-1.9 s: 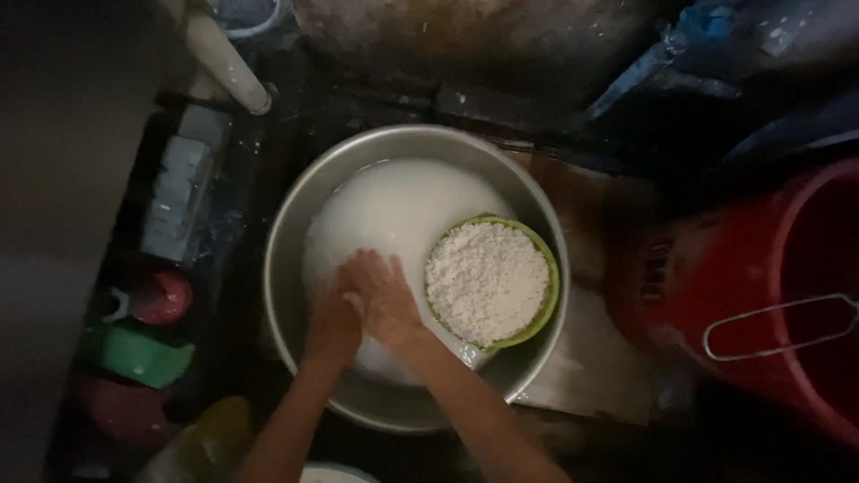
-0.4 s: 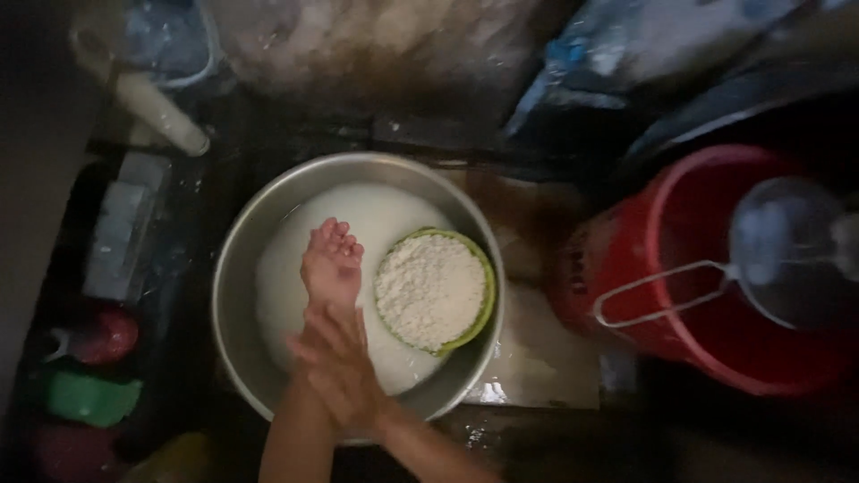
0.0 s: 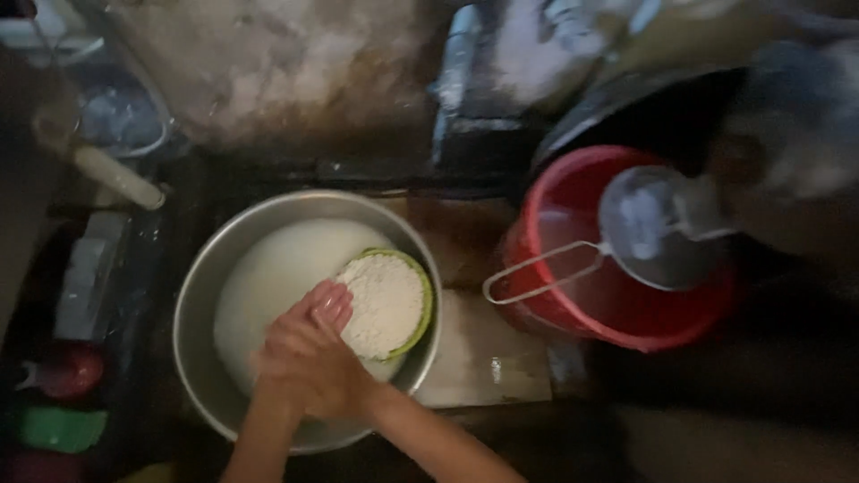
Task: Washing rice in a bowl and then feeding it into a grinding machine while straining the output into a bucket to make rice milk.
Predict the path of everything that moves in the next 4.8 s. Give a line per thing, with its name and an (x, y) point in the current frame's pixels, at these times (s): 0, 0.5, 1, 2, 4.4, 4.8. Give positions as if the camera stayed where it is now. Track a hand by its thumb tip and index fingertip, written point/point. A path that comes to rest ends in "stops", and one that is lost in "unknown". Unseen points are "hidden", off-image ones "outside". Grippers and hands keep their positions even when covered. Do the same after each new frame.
metal mesh strainer with wire handle: (647, 233) (647, 233) (647, 233) (650, 229) (637, 200) (650, 213)
left hand: (314, 315)/(326, 288) (292, 277)/(270, 265) (522, 297)/(493, 245) (496, 262)/(471, 242) (450, 228)/(447, 231) (438, 200)/(439, 208)
right hand: (289, 373)/(270, 348) (462, 355)/(465, 347) (559, 336)/(551, 320) (584, 243)/(578, 245) outside/(578, 8) (583, 60)/(571, 69)

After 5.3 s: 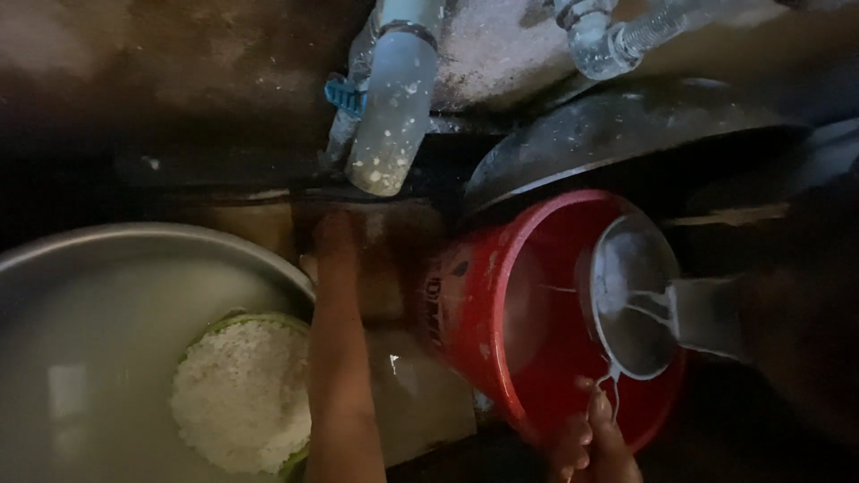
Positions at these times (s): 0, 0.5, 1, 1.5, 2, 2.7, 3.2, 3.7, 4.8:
metal mesh strainer with wire handle: (628, 300) (630, 304) (640, 334) (634, 322) (635, 315) (652, 340) (651, 351) (675, 349) (712, 393)
left hand: (354, 226)/(352, 229) (356, 229)/(357, 231) (285, 247)/(282, 238) (129, 455)/(109, 427) (119, 472)/(79, 441) (143, 430)/(130, 395) (318, 367)/(326, 338) outside (543, 477)/(536, 455)

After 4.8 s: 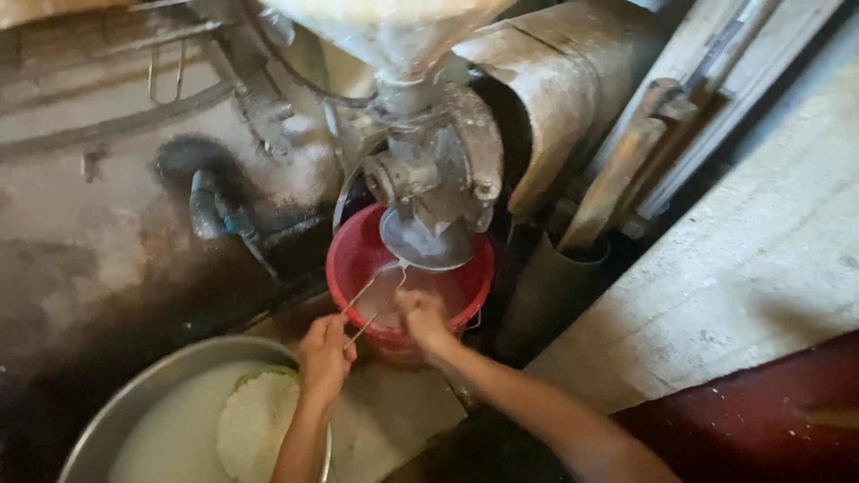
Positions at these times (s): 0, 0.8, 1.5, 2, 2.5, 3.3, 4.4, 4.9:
left hand: (338, 319)/(351, 321) (331, 302)/(314, 281) (327, 303)/(311, 287) (325, 303)/(307, 290) (317, 302)/(303, 291) (321, 301)/(311, 290) stops
right hand: (403, 290)/(396, 300) (436, 274)/(442, 248) (433, 279)/(437, 250) (428, 288)/(436, 259) (360, 370)/(364, 314) (423, 336)/(429, 294) (429, 289)/(439, 250) (428, 291)/(439, 252)

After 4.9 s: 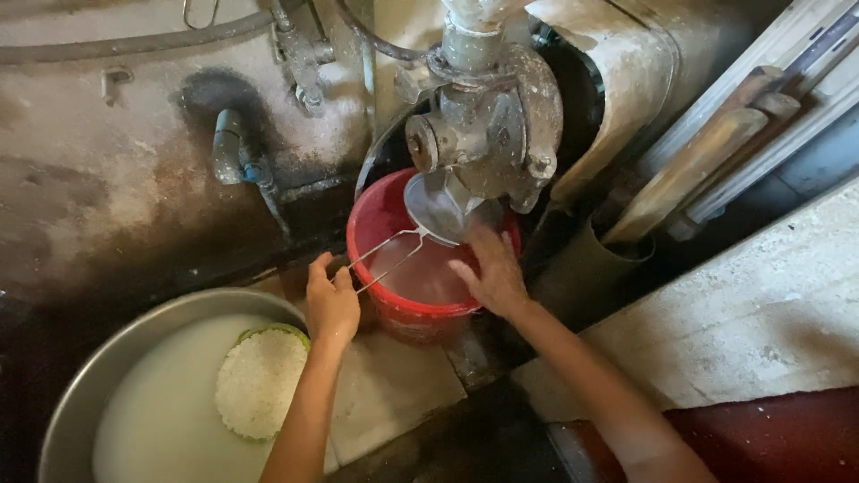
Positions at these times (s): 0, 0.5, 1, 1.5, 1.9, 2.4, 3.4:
left hand: (343, 268)/(328, 256) (345, 269)/(332, 258) (335, 284)/(318, 280) (338, 280)/(321, 275) (341, 273)/(326, 261) stops
right hand: (450, 267)/(466, 228) (456, 260)/(470, 224) (499, 284)/(493, 247) (423, 314)/(416, 264) (479, 268)/(472, 226) (413, 290)/(426, 276) (458, 255)/(461, 232)

